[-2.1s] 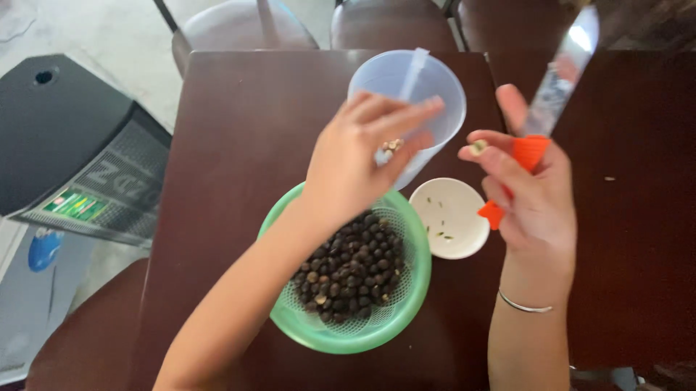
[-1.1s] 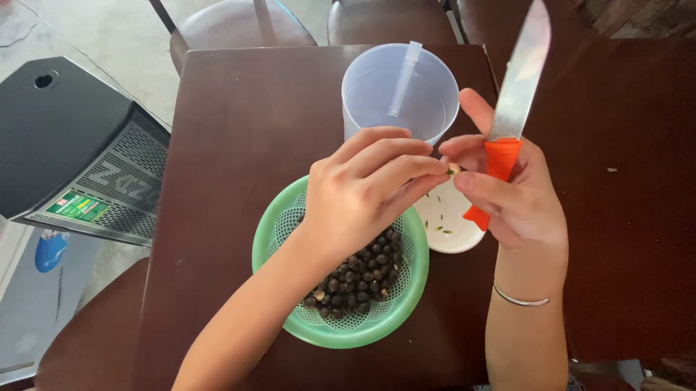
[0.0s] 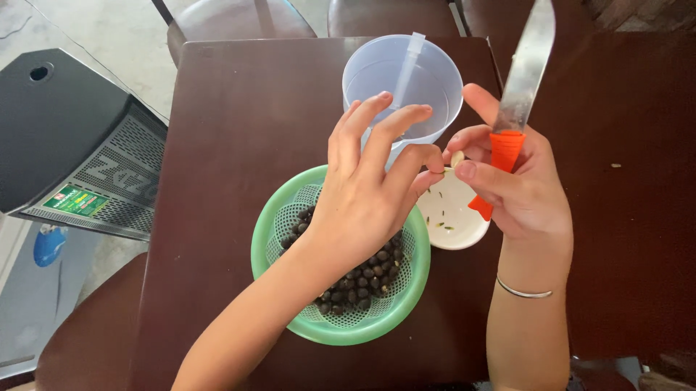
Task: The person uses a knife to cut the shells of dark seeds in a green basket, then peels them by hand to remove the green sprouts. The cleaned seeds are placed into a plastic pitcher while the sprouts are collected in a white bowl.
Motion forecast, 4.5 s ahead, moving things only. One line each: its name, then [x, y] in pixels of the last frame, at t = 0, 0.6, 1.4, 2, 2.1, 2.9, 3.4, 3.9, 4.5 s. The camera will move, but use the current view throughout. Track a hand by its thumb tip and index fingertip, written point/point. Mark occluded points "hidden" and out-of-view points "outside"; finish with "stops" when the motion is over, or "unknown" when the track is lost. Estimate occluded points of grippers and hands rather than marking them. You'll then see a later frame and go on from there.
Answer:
knife with orange handle: [513, 115] [491, 83] [493, 198] [456, 288] [457, 291] [519, 175] [516, 196] [582, 204] [543, 197]
small white bowl: [451, 210] [451, 210] [451, 210] [451, 210] [451, 210] [451, 210] [464, 210] [488, 219] [458, 226]
pale peeled seed: [457, 160] [454, 95] hidden hidden hidden hidden hidden hidden hidden
left hand: [437, 174]/[427, 162] [445, 226]/[415, 207] [299, 240]/[292, 242] [145, 209]/[200, 206] [165, 204]/[214, 203] [297, 226]/[280, 195] [275, 215]/[283, 197] [271, 211]/[281, 192] [253, 182]/[255, 170]
right hand: [464, 171]/[469, 95] [444, 102]/[485, 51] [507, 235]/[501, 195] [447, 300]/[464, 251] [449, 302]/[465, 254] [499, 194]/[535, 155] [496, 228]/[520, 167] [520, 218]/[566, 161] [535, 211]/[547, 184]

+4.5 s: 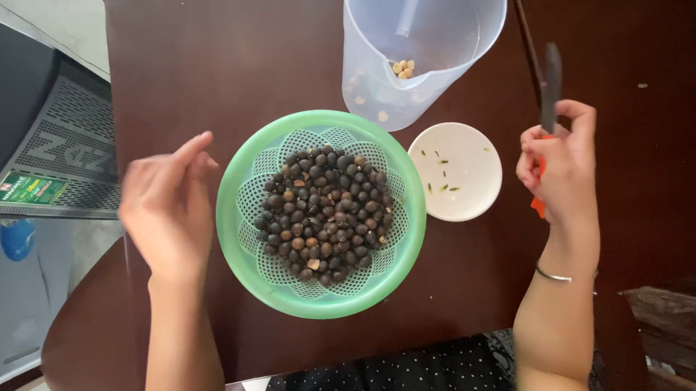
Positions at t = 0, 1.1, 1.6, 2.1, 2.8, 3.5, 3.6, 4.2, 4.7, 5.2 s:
knife with orange handle: [547, 125] [443, 159] [396, 189] [413, 172] [316, 219] [309, 237] [305, 238] [333, 209] [347, 155] [342, 185]
dark round seed: hidden hidden hidden hidden hidden [307, 213] [298, 215] [308, 212] [317, 210] [290, 202]
left hand: [202, 151]/[201, 134] [345, 234]/[347, 199] [338, 217]/[346, 204] [344, 218]/[337, 217] [297, 214]/[301, 184] [299, 228]/[299, 199] [290, 221]/[289, 199] [288, 208]/[291, 197] [312, 220]/[309, 187] [290, 213]/[279, 185]
right hand: [538, 142]/[551, 109] [459, 176]/[427, 149] [413, 194]/[367, 173] [428, 174]/[375, 166] [339, 231]/[321, 178] [329, 248]/[309, 188] [331, 247]/[307, 190] [340, 230]/[309, 172] [327, 206]/[317, 146] [357, 190]/[325, 152]

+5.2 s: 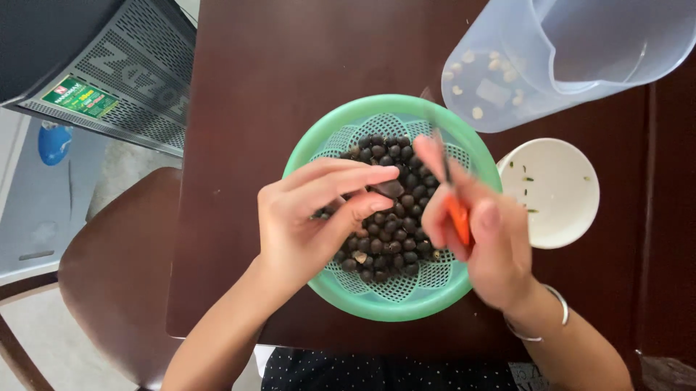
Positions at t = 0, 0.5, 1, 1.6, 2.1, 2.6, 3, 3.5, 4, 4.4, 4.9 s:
knife with orange handle: [449, 185] [385, 221] [377, 229] [391, 202] [383, 223] [392, 211] [402, 205] [392, 220] [395, 208] [387, 210] [380, 214]
dark round seed: [389, 188] [391, 202] [379, 208] [381, 203] [381, 212] [382, 222] [371, 205] [378, 190] [346, 174] [317, 160] [313, 174]
left hand: [384, 200]/[384, 168] [379, 212]/[390, 186] [369, 222]/[377, 204] [391, 215]/[373, 183] [376, 219]/[377, 199] [396, 228]/[383, 200] [372, 218]/[385, 205] [377, 204]/[385, 172] [352, 200]/[360, 153] [322, 176]/[312, 133] [324, 181]/[318, 149]
right hand: [474, 196]/[434, 143] [407, 241]/[406, 180] [403, 246]/[391, 187] [422, 233]/[388, 198] [400, 244]/[393, 193] [424, 249]/[389, 204] [445, 239]/[408, 185] [421, 240]/[405, 185] [421, 236]/[409, 178] [411, 241]/[395, 191] [403, 245]/[392, 195]

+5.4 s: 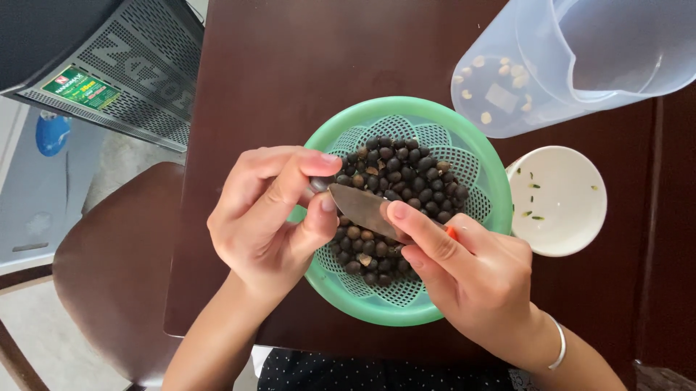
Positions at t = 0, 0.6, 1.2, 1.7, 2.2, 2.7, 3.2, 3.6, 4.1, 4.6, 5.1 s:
knife with orange handle: [389, 217] [388, 210] [379, 235] [369, 251] [378, 240] [445, 200] [475, 167] [461, 185] [435, 197] [476, 190] [486, 209]
dark round seed: [321, 182] [332, 165] [310, 203] [311, 217] [316, 214] [382, 226] [397, 228] [391, 230] [397, 227] [417, 216] [395, 219]
left hand: [333, 187]/[323, 155] [313, 188]/[326, 129] [308, 219]/[324, 195] [310, 242]/[337, 209] [319, 234]/[335, 204] [376, 233]/[391, 239] [401, 242]/[388, 235] [392, 230]/[389, 258] [388, 219]/[381, 249] [398, 226]/[416, 196] [390, 227]/[401, 201]
right hand: [406, 241]/[404, 200] [405, 239]/[403, 190] [402, 252]/[393, 216] [386, 271]/[379, 227] [400, 260]/[392, 219] [470, 236]/[466, 159] [417, 230]/[447, 128] [419, 210]/[457, 130] [401, 243]/[427, 155] [415, 226]/[478, 139] [502, 243]/[427, 181]

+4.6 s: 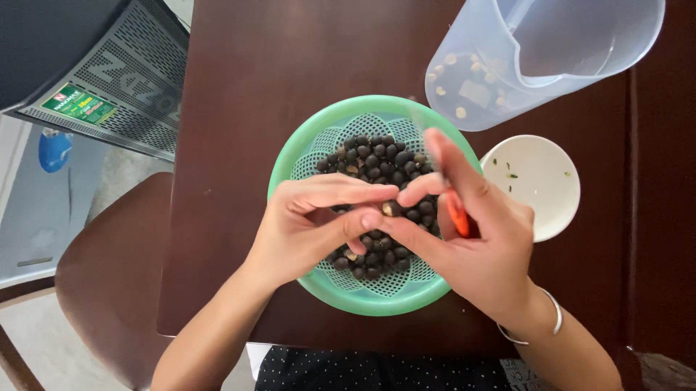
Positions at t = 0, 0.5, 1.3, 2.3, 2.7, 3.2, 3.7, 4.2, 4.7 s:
knife with orange handle: [445, 179] [452, 195] [378, 211] [377, 203] [371, 212] [382, 217] [373, 227] [371, 221] [366, 227]
dark round seed: [391, 207] [371, 211] [369, 205] [370, 208] [364, 213] [371, 227] [331, 202] [298, 191] [294, 196]
left hand: [375, 219]/[390, 188] [367, 219]/[373, 193] [369, 221]/[364, 187] [363, 208]/[359, 197] [366, 216]/[356, 199] [368, 239]/[353, 214] [338, 219]/[336, 193] [304, 210]/[293, 184] [302, 196]/[290, 179]
right hand: [392, 218]/[442, 130] [464, 225]/[399, 173] [412, 232]/[373, 191] [413, 231]/[371, 234] [400, 240]/[364, 194] [403, 245]/[372, 187] [400, 247]/[387, 179] [397, 243]/[381, 197] [388, 247]/[372, 204]

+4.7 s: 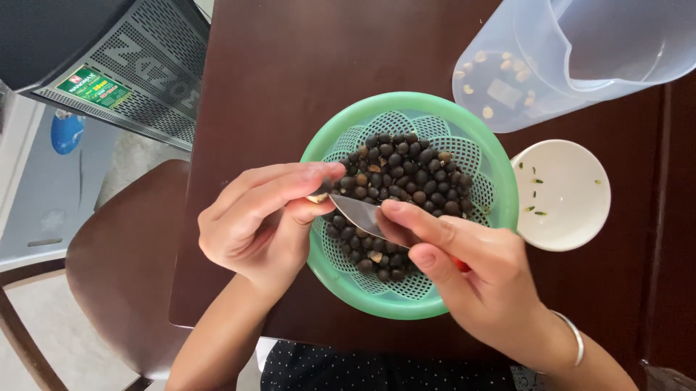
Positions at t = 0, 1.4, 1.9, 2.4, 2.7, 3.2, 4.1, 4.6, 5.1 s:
knife with orange handle: [391, 227] [411, 196] [385, 228] [389, 221] [383, 215] [382, 216] [384, 230] [381, 234] [387, 230]
dark round seed: [320, 192] [349, 190] [377, 201] hidden hidden hidden [380, 202] stops
left hand: [328, 192]/[317, 174] [339, 200]/[349, 174] [370, 221]/[371, 185] [372, 217]/[374, 202] [378, 223]/[368, 189] [370, 214]/[368, 190] [370, 231]/[365, 197] [375, 236]/[358, 222] [385, 239]/[368, 225]
right hand: [414, 249]/[398, 203] [431, 227]/[422, 174] [401, 244]/[398, 186] [410, 240]/[402, 189] [408, 235]/[400, 184] [410, 237]/[399, 189] [405, 246]/[398, 183] [407, 257]/[393, 200] [415, 254]/[401, 203]

